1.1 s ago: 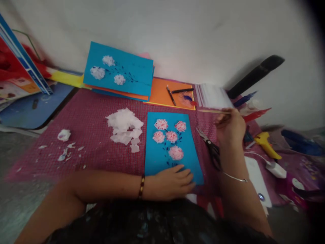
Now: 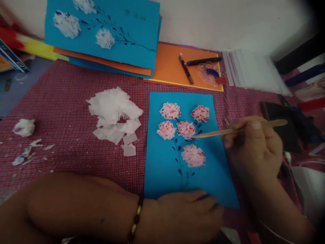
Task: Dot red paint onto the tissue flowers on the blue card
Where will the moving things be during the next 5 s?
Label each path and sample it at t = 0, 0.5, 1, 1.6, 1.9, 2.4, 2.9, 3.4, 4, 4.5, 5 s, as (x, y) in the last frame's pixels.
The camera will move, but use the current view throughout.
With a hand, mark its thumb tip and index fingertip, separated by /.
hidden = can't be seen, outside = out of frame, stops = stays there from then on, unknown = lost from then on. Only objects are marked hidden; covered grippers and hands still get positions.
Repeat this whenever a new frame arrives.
thin wooden paint stick: (240, 129) (220, 138) (218, 136) (221, 135) (216, 137) (254, 129) (244, 129) (245, 130) (249, 131) (240, 127) (249, 127)
left hand: (224, 233)/(227, 223) (223, 235)/(224, 226) (222, 233)/(222, 225) (223, 234)/(222, 227) (223, 233)/(221, 226) (225, 234)/(231, 223) (225, 235)/(232, 223) (224, 234)/(229, 223) (223, 233)/(232, 222) (223, 235)/(231, 223) (224, 233)/(234, 223)
right hand: (267, 119)/(249, 128) (239, 135)/(223, 131) (232, 133)/(219, 130) (237, 131)/(222, 130) (231, 135)/(216, 132) (279, 120)/(255, 128) (264, 122)/(244, 128) (264, 121)/(244, 129) (270, 121)/(249, 130) (242, 127)/(238, 126) (247, 123)/(243, 126)

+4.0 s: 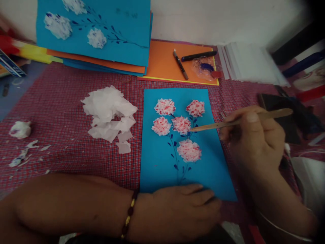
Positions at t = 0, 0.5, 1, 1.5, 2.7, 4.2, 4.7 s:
thin wooden paint stick: (240, 121) (232, 119) (240, 117) (236, 119) (232, 119) (237, 124) (228, 126)
right hand: (259, 110)/(240, 121) (233, 118)/(229, 117) (238, 114)/(235, 117) (240, 113)/(230, 121) (232, 115)/(224, 121) (236, 121)/(227, 131) (228, 123)/(221, 130)

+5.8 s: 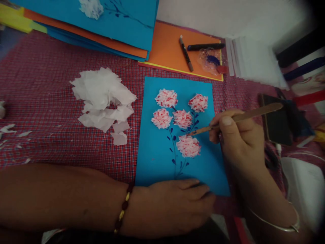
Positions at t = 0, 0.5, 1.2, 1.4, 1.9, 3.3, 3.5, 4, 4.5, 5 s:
thin wooden paint stick: (235, 120) (299, 51) (259, 52) (279, 87) (250, 127) (259, 128) (250, 128) (238, 129) (251, 128) (253, 126)
right hand: (237, 116)/(226, 125) outside/(305, 45) (310, 32)/(288, 44) outside/(302, 82) (274, 115)/(251, 130) (269, 124)/(246, 130) (262, 122)/(242, 129) (247, 124)/(231, 129) (259, 121)/(242, 128) (258, 119)/(242, 129)

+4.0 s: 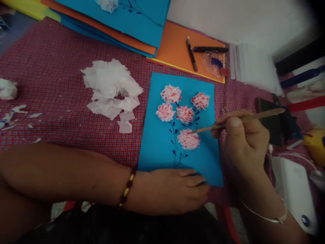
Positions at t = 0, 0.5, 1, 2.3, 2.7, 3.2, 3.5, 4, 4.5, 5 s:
thin wooden paint stick: (237, 121) (248, 120) (250, 119) (258, 123) (246, 130) (241, 130) (236, 130) (256, 125) (254, 124) (255, 123)
left hand: (207, 203)/(219, 199) (206, 203)/(217, 198) (208, 203)/(218, 197) (207, 203)/(217, 198) (207, 201)/(215, 200) (207, 202)/(213, 199) (206, 201)/(212, 199) (206, 201)/(212, 197) (204, 199)/(208, 200) (205, 200)/(212, 197)
right hand: (245, 117)/(231, 122) (255, 114)/(240, 121) (255, 113)/(240, 122) (260, 119)/(242, 127) (252, 124)/(236, 132) (242, 128)/(228, 128) (232, 128)/(222, 130) (266, 117)/(246, 126) (261, 116)/(243, 125) (261, 115)/(243, 124)

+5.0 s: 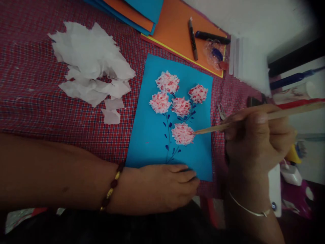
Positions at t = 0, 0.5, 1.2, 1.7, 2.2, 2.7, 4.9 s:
thin wooden paint stick: (258, 119) (257, 120) (262, 120) (269, 119) (277, 97) (253, 50) (249, 120)
left hand: (195, 196)/(202, 192) (196, 196)/(203, 191) (197, 197)/(208, 191) (197, 197)/(209, 191) (196, 199)/(209, 192) (196, 202)/(206, 194) (198, 198)/(208, 192)
right hand: (266, 110)/(244, 120) (271, 110)/(245, 119) (260, 117)/(243, 125) (269, 115)/(248, 126) (291, 95)/(284, 85) (280, 44)/(272, 44) (260, 116)/(237, 123)

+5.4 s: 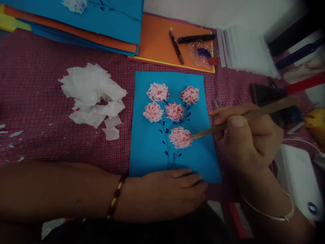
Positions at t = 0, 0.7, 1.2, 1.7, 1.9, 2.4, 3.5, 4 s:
thin wooden paint stick: (244, 118) (249, 119) (258, 117) (233, 123) (249, 121) (246, 123) (231, 132) (225, 136)
right hand: (242, 116)/(225, 124) (244, 117)/(228, 128) (254, 116)/(235, 126) (231, 122)/(221, 131) (245, 123)/(230, 129) (238, 124)/(226, 132) unknown

